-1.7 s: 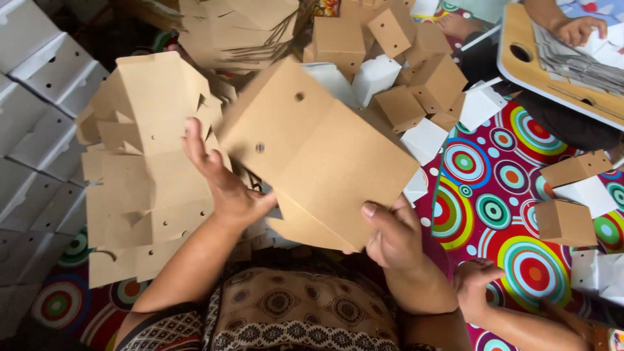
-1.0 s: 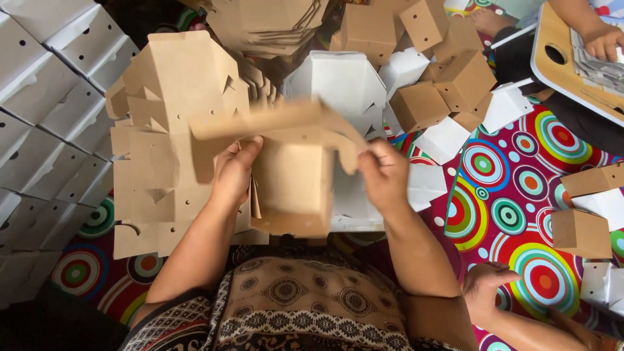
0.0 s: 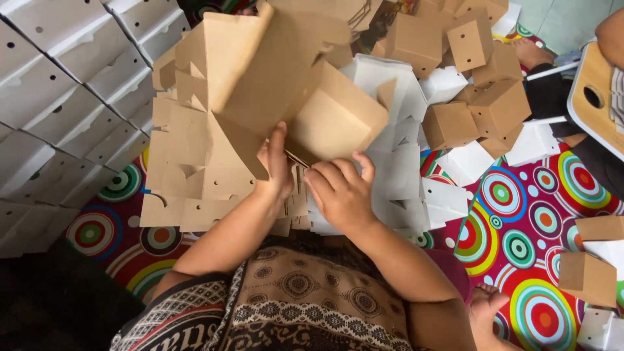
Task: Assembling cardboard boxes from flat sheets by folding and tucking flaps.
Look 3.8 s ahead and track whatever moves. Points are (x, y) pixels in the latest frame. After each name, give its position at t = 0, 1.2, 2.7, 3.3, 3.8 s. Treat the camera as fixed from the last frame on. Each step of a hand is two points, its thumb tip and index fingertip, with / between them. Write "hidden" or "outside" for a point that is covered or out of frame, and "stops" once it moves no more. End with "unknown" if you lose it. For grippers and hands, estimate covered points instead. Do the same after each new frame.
brown cardboard box: (302, 102) (256, 117) (224, 121) stops
white cardboard box: hidden hidden (392, 170) (366, 164) (357, 163)
left hand: (278, 123)/(279, 124) (210, 74)/(205, 72) (361, 194)/(371, 126) (357, 211)/(340, 127) (321, 167)/(319, 107)
right hand: (308, 175)/(310, 173) (229, 219)/(223, 214) (417, 186)/(420, 165) (406, 190)/(400, 183) (417, 192)/(422, 192)

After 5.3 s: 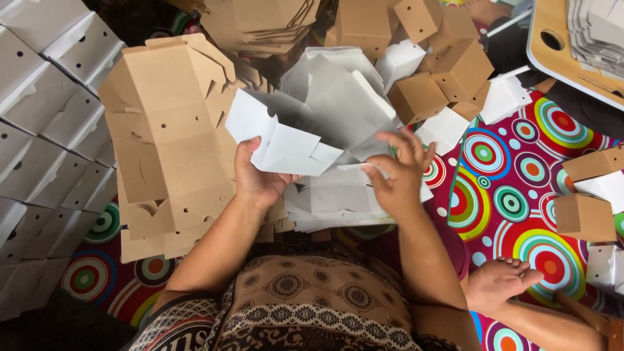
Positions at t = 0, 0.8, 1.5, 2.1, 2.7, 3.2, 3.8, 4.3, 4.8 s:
white cardboard box: (307, 127) (304, 129) (304, 124) (330, 135) (364, 122) (338, 111) (333, 101) stops
white cardboard box: (415, 179) (415, 179) (415, 179) (415, 179) (415, 179) (415, 179) (461, 140) (367, 174) (339, 161)
left hand: (258, 135)/(280, 135) (333, 178)/(255, 138) (303, 153)/(302, 156) (320, 145)/(320, 153) (311, 81)/(311, 73) (277, 82)/(286, 68) (307, 101)/(298, 81) (348, 213)/(339, 136) (343, 174)/(307, 111)
right hand: (356, 164)/(359, 166) (326, 178)/(343, 140) (363, 147)/(361, 146) (347, 171)/(355, 162) (315, 200)/(310, 197) (423, 150)/(425, 141) (437, 159)/(482, 145) (374, 228)/(399, 156) (367, 183)/(367, 173)

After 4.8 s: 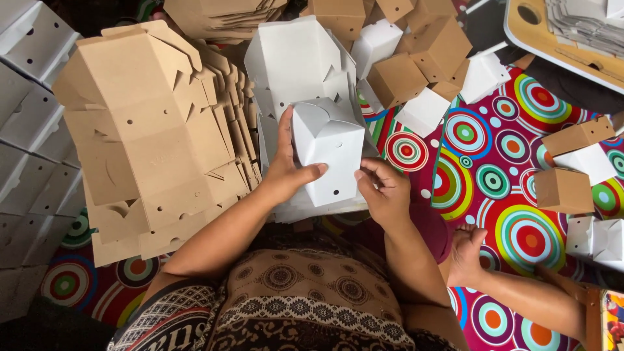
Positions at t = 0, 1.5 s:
white cardboard box: (329, 151) (318, 119)
left hand: (333, 165)/(293, 100) (265, 137)/(288, 120)

